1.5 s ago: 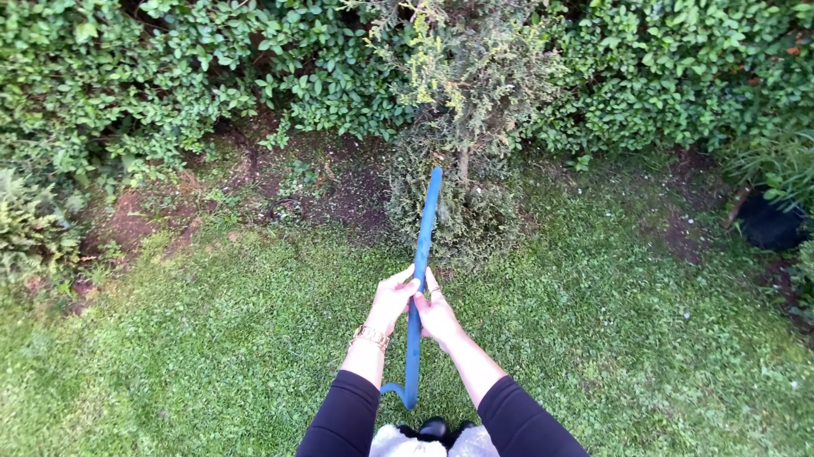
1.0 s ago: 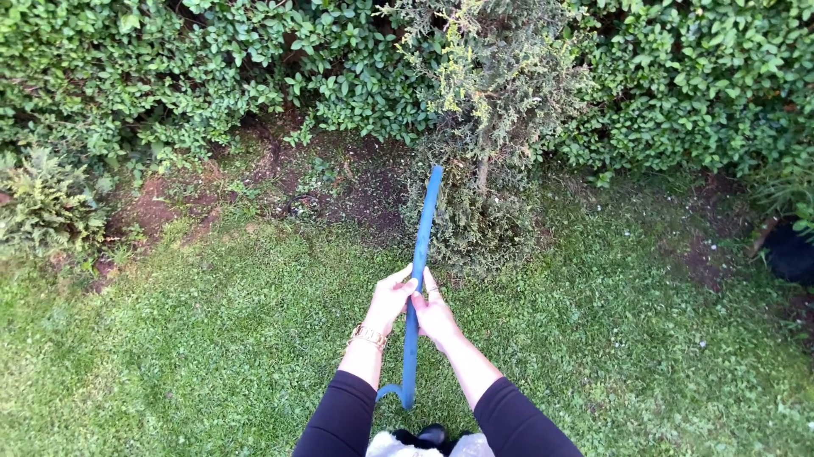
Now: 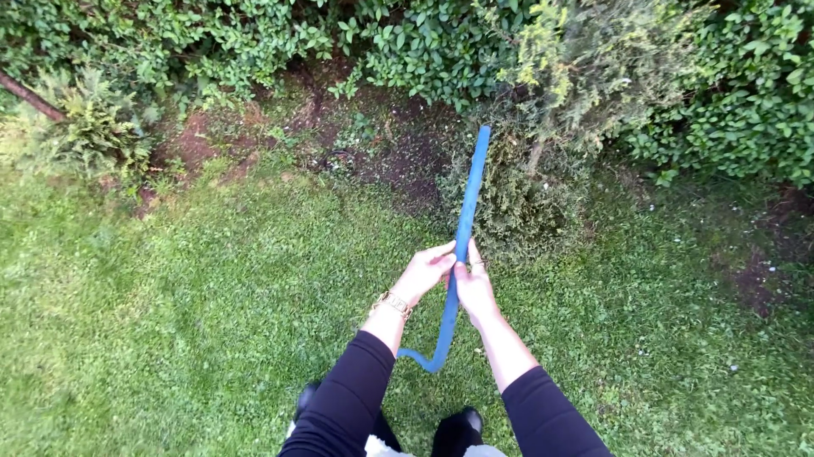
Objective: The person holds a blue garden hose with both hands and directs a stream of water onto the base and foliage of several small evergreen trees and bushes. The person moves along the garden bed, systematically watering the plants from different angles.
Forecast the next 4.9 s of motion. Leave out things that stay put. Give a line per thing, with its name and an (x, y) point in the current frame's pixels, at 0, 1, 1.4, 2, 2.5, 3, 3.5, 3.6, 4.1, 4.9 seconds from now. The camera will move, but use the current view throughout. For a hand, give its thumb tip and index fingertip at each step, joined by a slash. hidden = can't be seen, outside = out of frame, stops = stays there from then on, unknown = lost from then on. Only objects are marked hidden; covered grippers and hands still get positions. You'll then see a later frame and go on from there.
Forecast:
blue garden hose: (462, 249) (474, 230) (495, 222) (488, 174) (469, 148) (449, 130) (439, 144) (438, 148) (436, 159) (450, 130)
left hand: (458, 259)/(458, 244) (358, 219)/(373, 210) (391, 189)/(409, 179) (452, 161)/(465, 167) (463, 142)/(472, 161) (450, 132)/(449, 144) (439, 141)/(446, 157) (437, 144)/(445, 159) (440, 152)/(450, 167) (456, 124)/(463, 142)
right hand: (457, 261)/(470, 237) (470, 236)/(473, 239) (489, 227)/(489, 230) (481, 177)/(488, 188) (460, 148)/(467, 160) (437, 133)/(446, 147) (416, 149)/(427, 163) (414, 156)/(426, 168) (415, 161)/(420, 173) (427, 130)/(432, 148)

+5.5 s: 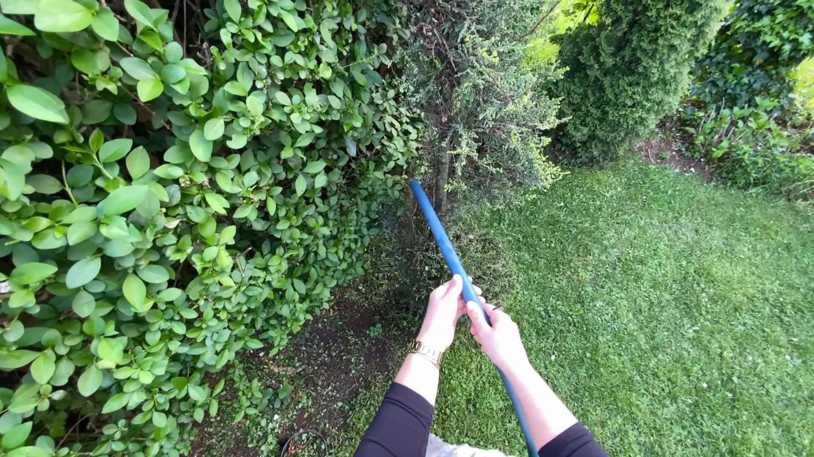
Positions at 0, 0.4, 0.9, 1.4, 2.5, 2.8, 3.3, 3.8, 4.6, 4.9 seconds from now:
blue garden hose: (463, 281) (471, 283) (487, 288) (508, 295) (538, 303) (533, 302) (529, 304) (518, 304) (523, 309) (530, 309)
left hand: (462, 272)/(473, 276) (470, 276)/(480, 280) (484, 282)/(496, 286) (505, 288)/(515, 292) (537, 294)/(545, 299) (533, 294)/(541, 298) (527, 294)/(534, 299) (518, 295)/(524, 300) (519, 306)/(533, 316) (526, 306)/(538, 314)
right hand: (469, 308)/(470, 315) (477, 312)/(480, 317) (492, 316)/(491, 323) (513, 322)/(511, 330) (543, 331)/(537, 340) (542, 329)/(538, 335) (541, 331)/(535, 335) (530, 331)/(526, 335) (536, 335)/(527, 343) (544, 335)/(535, 343)

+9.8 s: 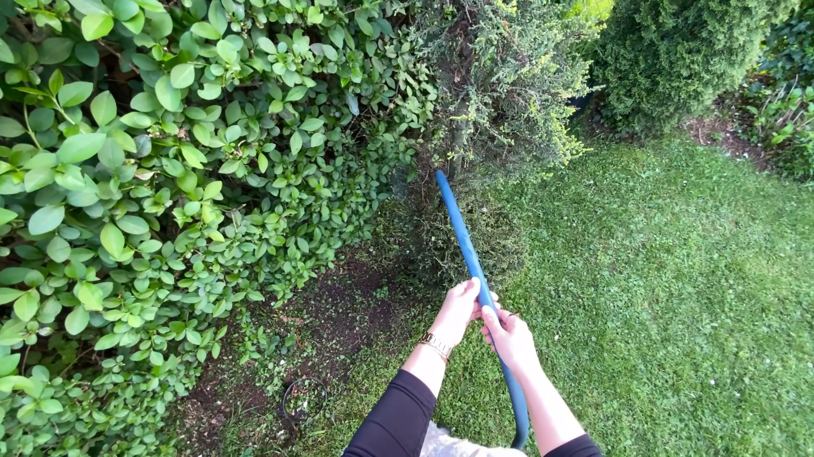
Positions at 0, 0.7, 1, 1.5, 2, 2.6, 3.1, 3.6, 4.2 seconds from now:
blue garden hose: (481, 282) (495, 288) (497, 291) (499, 294) (502, 295) (529, 304) (563, 313) (583, 316) (585, 329)
left hand: (476, 279)/(489, 288) (494, 281)/(502, 287) (497, 283)/(505, 290) (499, 288)/(504, 295) (507, 290)/(509, 297) (508, 289)/(511, 277) (546, 297)/(547, 281) (572, 302)/(570, 286) (580, 324)/(561, 299)
right hand: (485, 309)/(478, 318) (495, 315)/(494, 324) (499, 318)/(496, 326) (501, 323)/(501, 329) (506, 326)/(507, 328) (533, 320)/(536, 311) (564, 326)/(569, 317) (586, 331)/(588, 322) (590, 347)/(590, 335)

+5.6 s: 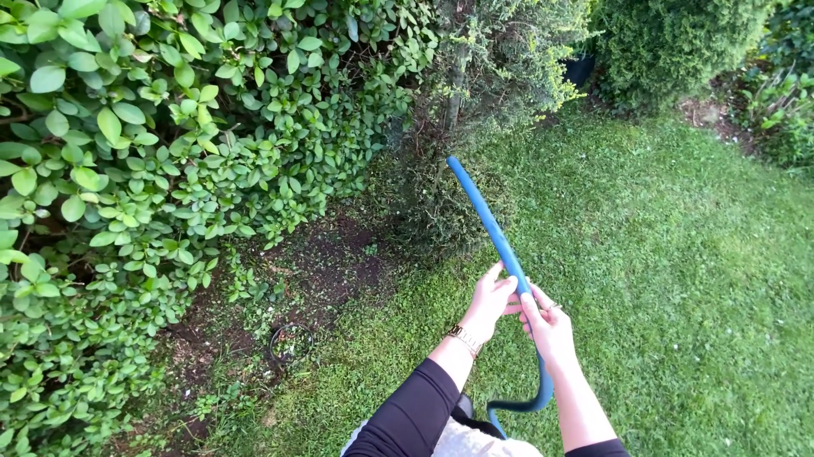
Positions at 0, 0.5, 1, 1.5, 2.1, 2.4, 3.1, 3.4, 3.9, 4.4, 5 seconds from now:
blue garden hose: (519, 279) (512, 292) (533, 300) (564, 297) (588, 275) (575, 264) (536, 246) (517, 244) (488, 242) (489, 248) (519, 263)
left hand: (518, 276)/(505, 261) (509, 293)/(501, 274) (531, 303)/(527, 282) (561, 300)/(557, 280) (590, 273)/(579, 258) (576, 260)/(564, 248) (535, 243)/(522, 231) (515, 241)/(504, 231) (485, 238)/(474, 227) (486, 245)/(476, 233) (517, 259)/(507, 246)
right hand: (524, 298)/(527, 286) (514, 313)/(519, 297) (534, 322)/(542, 308) (565, 319)/(572, 306) (591, 293)/(598, 285) (579, 280)/(584, 273) (542, 261)/(545, 253) (522, 259)/(525, 250) (493, 256)/(497, 246) (493, 261)/(497, 251) (522, 277)/(528, 268)

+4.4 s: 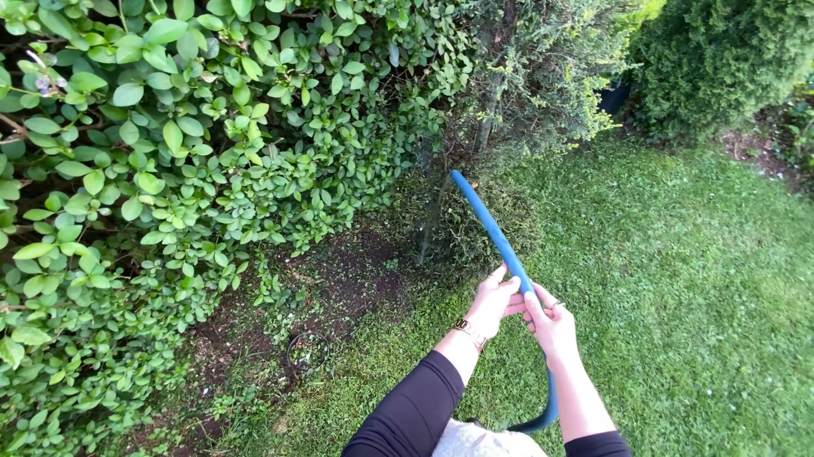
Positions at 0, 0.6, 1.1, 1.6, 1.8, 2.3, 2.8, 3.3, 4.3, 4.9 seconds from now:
blue garden hose: (523, 281) (553, 297) (578, 307) (573, 327) (572, 332) (602, 338) (620, 339) (696, 351) (701, 271) (675, 214)
left hand: (520, 277)/(508, 262) (552, 293)/(540, 278) (578, 304)/(564, 286) (577, 323)/(564, 306) (576, 327)/(563, 309) (604, 331)/(596, 318) (626, 323)/(607, 311) (708, 328)/(683, 311) (697, 282)/(687, 275) (703, 235)/(681, 232)
right hand: (527, 294)/(531, 284) (557, 312)/(562, 303) (581, 325)/(586, 315) (573, 343)/(579, 332) (574, 347)/(580, 335) (609, 353)/(612, 339) (627, 355)/(631, 338) (700, 366)/(701, 337) (703, 279)/(694, 262) (668, 219)/(660, 209)

